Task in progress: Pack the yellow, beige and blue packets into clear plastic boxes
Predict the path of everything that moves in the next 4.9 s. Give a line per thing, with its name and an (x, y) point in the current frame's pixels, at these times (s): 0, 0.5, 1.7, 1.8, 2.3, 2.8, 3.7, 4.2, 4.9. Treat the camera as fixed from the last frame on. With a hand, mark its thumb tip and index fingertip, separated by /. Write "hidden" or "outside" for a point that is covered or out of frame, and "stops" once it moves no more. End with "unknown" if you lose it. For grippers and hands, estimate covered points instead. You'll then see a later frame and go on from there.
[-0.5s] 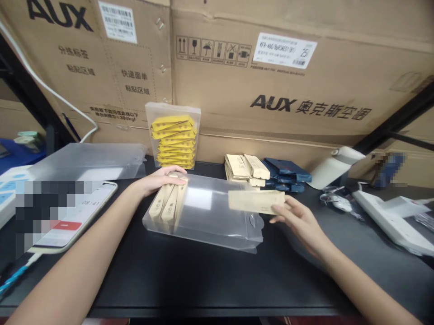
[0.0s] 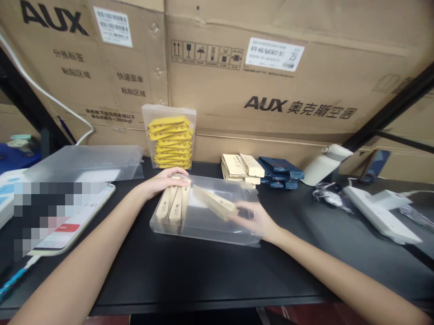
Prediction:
clear plastic box for beige packets: (205, 210) (220, 219) (202, 218) (202, 219) (202, 218) (196, 210) (197, 210) (196, 209) (209, 223)
beige packet: (216, 202) (196, 215) (182, 210) (182, 210) (182, 208) (178, 201) (179, 201) (180, 201) (187, 217)
beige packet: hidden (234, 164) (234, 164) (234, 164) (242, 152) (274, 184) (237, 209) (231, 201) (218, 200)
left hand: (190, 183)/(189, 177) (201, 188)/(197, 180) (188, 184)/(187, 180) (188, 184)/(187, 180) (188, 184)/(186, 180) (183, 180)/(182, 176) (184, 180)/(181, 176) (184, 180)/(181, 175) (191, 195)/(195, 178)
right hand: (229, 216)/(228, 213) (215, 246)/(201, 221) (253, 186)/(245, 180) (250, 189)/(240, 177) (257, 182)/(255, 162) (288, 166)/(286, 164) (254, 197)/(252, 197) (248, 202)/(251, 196) (233, 216)/(233, 213)

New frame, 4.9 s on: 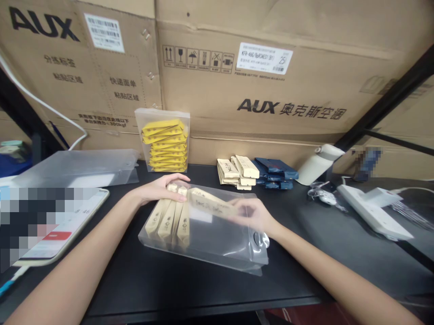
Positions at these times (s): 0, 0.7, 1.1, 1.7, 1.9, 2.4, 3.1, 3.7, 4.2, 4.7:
clear plastic box for beige packets: (205, 227) (216, 230) (202, 214) (201, 227) (201, 225) (192, 203) (191, 203) (190, 204) (195, 212) (212, 230)
beige packet: (183, 222) (193, 227) (182, 212) (180, 220) (180, 219) (175, 202) (175, 201) (174, 202) (177, 208) (187, 227)
beige packet: (214, 204) (202, 215) (190, 202) (190, 209) (190, 208) (182, 194) (181, 193) (180, 194) (185, 200) (197, 215)
beige packet: (229, 169) (229, 169) (229, 169) (229, 169) (229, 170) (252, 172) (239, 191) (222, 198) (211, 204) (204, 230)
left hand: (186, 199)/(190, 182) (205, 200)/(199, 192) (192, 194)/(187, 185) (192, 198)/(189, 189) (192, 197)/(189, 187) (180, 185)/(176, 179) (179, 183)/(174, 177) (180, 184)/(175, 178) (186, 190)/(182, 182) (203, 200)/(197, 190)
right hand: (228, 219)/(229, 216) (218, 258)/(202, 222) (239, 202)/(232, 203) (242, 191)/(230, 182) (249, 189)/(233, 181) (280, 171)/(282, 168) (262, 192)/(260, 185) (242, 205)/(236, 194) (233, 216)/(229, 206) (224, 247)/(212, 237)

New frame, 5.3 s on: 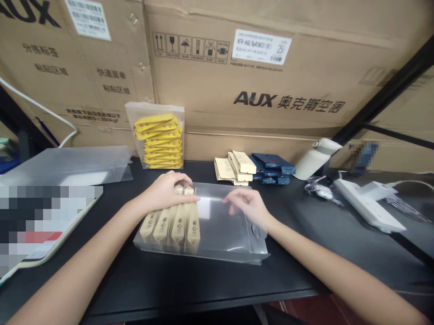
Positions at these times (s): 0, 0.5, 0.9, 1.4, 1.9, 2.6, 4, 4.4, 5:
clear plastic box for beige packets: (202, 223) (193, 218) (193, 219) (193, 219) (192, 218) (189, 216) (184, 209) (184, 209) (190, 210)
beige packet: (178, 222) (170, 218) (170, 218) (170, 218) (169, 218) (167, 214) (163, 209) (163, 208) (171, 211)
beige packet: (187, 210) (180, 206) (179, 207) (179, 207) (179, 207) (176, 203) (171, 199) (172, 199) (178, 201)
beige packet: (193, 224) (185, 219) (185, 219) (185, 219) (184, 219) (182, 215) (178, 209) (177, 208) (185, 211)
beige packet: (224, 168) (224, 168) (225, 168) (226, 164) (242, 171) (255, 174) (269, 201) (243, 199) (213, 198)
left hand: (199, 198)/(192, 187) (190, 195)/(186, 184) unknown
right hand: (227, 198)/(225, 205) (240, 186)/(237, 185) (240, 191)/(229, 182) (243, 185)/(232, 170) (269, 174)/(271, 170) (272, 164)/(276, 166) (274, 189)/(282, 189) (252, 192)/(250, 192) (229, 204)/(221, 204)

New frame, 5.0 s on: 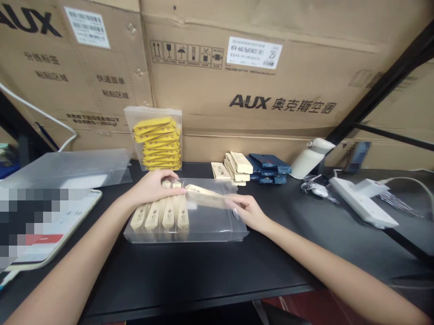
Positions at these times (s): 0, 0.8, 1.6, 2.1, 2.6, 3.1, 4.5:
clear plastic box for beige packets: (188, 210) (195, 216) (184, 217) (184, 217) (184, 217) (182, 207) (190, 211)
beige packet: (169, 211) (173, 217) (161, 216) (161, 216) (161, 216) (164, 209) (173, 212)
beige packet: (183, 211) (188, 217) (177, 217) (176, 217) (177, 217) (178, 208) (187, 211)
beige packet: (210, 198) (195, 209) (185, 207) (185, 208) (186, 208) (184, 198) (192, 200)
beige packet: (220, 172) (220, 172) (221, 169) (220, 170) (221, 174) (245, 170) (205, 209)
right hand: (225, 203)/(218, 203) (225, 215)/(211, 211) (234, 194)/(223, 188) (232, 191)/(227, 190) (234, 185)/(233, 188) (267, 168)/(269, 172) (226, 230)/(220, 225)

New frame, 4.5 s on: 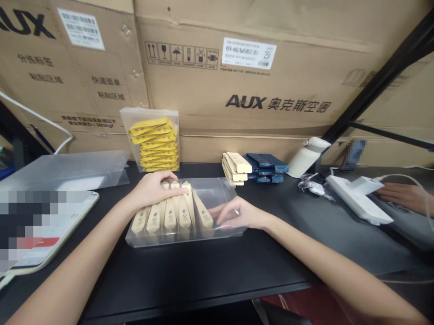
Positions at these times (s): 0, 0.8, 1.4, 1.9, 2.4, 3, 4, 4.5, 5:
clear plastic box for beige packets: (188, 211) (192, 215) (191, 216) (191, 216) (190, 216) (186, 212) (186, 212) (186, 214) (196, 224)
beige packet: (170, 212) (171, 216) (171, 217) (170, 217) (170, 217) (165, 214) (166, 213) (166, 216) (174, 225)
beige packet: (176, 202) (179, 206) (178, 206) (178, 206) (178, 206) (174, 203) (174, 202) (174, 205) (183, 213)
beige packet: (184, 211) (186, 216) (185, 217) (185, 217) (185, 217) (180, 214) (181, 213) (180, 216) (189, 226)
beige packet: (189, 200) (192, 203) (192, 205) (192, 205) (191, 204) (186, 201) (187, 200) (188, 203) (196, 212)
beige packet: (201, 209) (199, 215) (199, 216) (199, 216) (198, 216) (194, 211) (194, 211) (197, 214) (205, 225)
beige packet: (241, 162) (241, 162) (239, 161) (251, 164) (266, 187) (230, 209) (219, 220) (207, 213) (210, 214)
left hand: (184, 190)/(179, 183) (190, 192)/(183, 186) (190, 194)/(183, 186) (190, 194)/(183, 187) (189, 194)/(182, 186) (181, 190)/(178, 183) (181, 190)/(178, 184) (186, 193)/(180, 185) (193, 199)/(188, 190)
right hand: (223, 229)/(217, 225) (240, 205)/(235, 207) (240, 183)/(241, 164) (257, 171)/(257, 162) (267, 167)/(267, 164) (236, 190)/(241, 192) (238, 215)/(225, 203) (225, 211)/(214, 194) (224, 209)/(213, 197)

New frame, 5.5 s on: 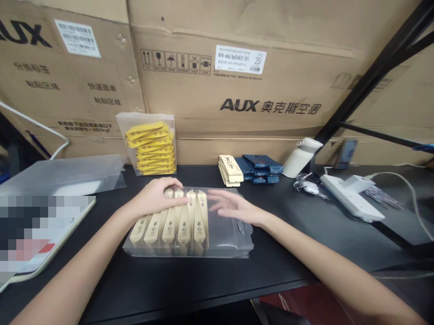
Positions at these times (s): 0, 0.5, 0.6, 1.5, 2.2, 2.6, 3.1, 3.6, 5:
clear plastic box for beige packets: (190, 223) (196, 227) (195, 227) (195, 229) (200, 232) (207, 231) (208, 230) (200, 226) (187, 215)
beige packet: (169, 224) (175, 230) (174, 230) (173, 230) (176, 232) (183, 235) (182, 234) (178, 229) (169, 217)
beige packet: (178, 212) (183, 216) (182, 216) (182, 216) (185, 219) (191, 220) (189, 220) (185, 216) (175, 206)
beige packet: (184, 225) (189, 231) (188, 231) (188, 231) (191, 233) (199, 235) (196, 235) (193, 228) (183, 216)
beige packet: (191, 211) (197, 215) (197, 216) (196, 216) (198, 218) (205, 218) (203, 217) (198, 214) (188, 203)
beige packet: (199, 223) (205, 229) (205, 229) (203, 230) (207, 233) (214, 234) (211, 234) (208, 228) (197, 212)
beige packet: (203, 213) (209, 217) (209, 218) (220, 228) (219, 230) (227, 229) (220, 228) (212, 218) (201, 205)
beige packet: (231, 166) (231, 166) (231, 166) (231, 166) (231, 166) (231, 166) (231, 166) (231, 166) (261, 177)
left hand: (189, 200)/(184, 192) (192, 203)/(187, 194) (191, 203)/(187, 194) (194, 204)/(188, 194) (198, 204)/(190, 196) (201, 202)/(194, 198) (201, 202)/(194, 197) (196, 199)/(189, 194) (185, 191)/(178, 187)
right hand: (218, 213)/(208, 192) (210, 201)/(206, 202) (209, 201)/(205, 203) (224, 218)/(210, 202) (219, 219)/(205, 204) (222, 216)/(211, 208) (216, 220)/(207, 212) (218, 213)/(212, 212) (267, 164)/(270, 158)

